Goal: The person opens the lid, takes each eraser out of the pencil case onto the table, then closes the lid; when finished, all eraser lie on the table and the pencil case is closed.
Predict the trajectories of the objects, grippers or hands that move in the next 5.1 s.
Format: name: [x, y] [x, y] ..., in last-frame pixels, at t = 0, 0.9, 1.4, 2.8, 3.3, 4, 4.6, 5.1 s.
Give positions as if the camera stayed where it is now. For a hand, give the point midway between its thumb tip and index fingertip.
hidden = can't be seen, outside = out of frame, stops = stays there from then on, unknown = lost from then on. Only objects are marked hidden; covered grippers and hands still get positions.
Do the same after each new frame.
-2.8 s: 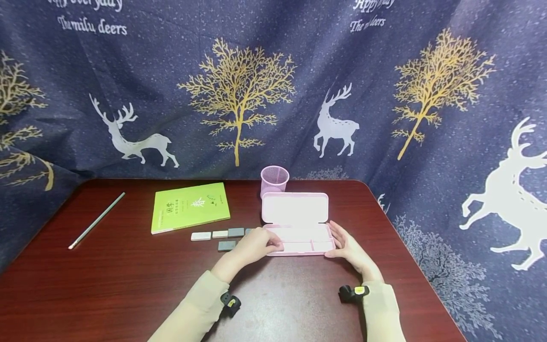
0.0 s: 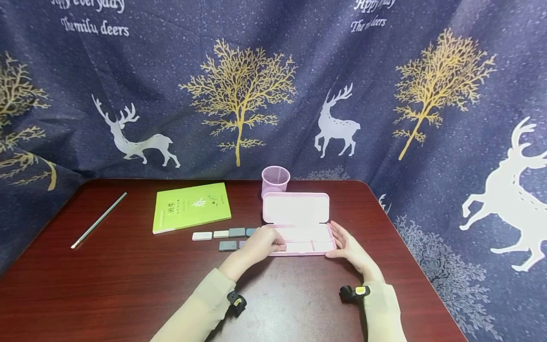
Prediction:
pink eraser: [280, 247] [248, 235] [222, 235] [210, 247] stops
left hand: [284, 247] [253, 235] [227, 236] [212, 243] [212, 243] [224, 228] [247, 207] [260, 205]

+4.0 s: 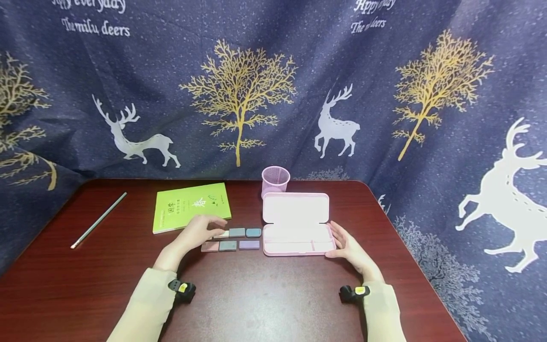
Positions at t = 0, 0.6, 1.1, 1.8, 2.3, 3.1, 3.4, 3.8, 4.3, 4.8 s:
pink pencil case: [297, 226] [297, 226] [297, 226] [298, 227] [298, 230] [300, 238] stops
left hand: [224, 228] [247, 207] [260, 205] [265, 203] [266, 208] [272, 229] [273, 232] stops

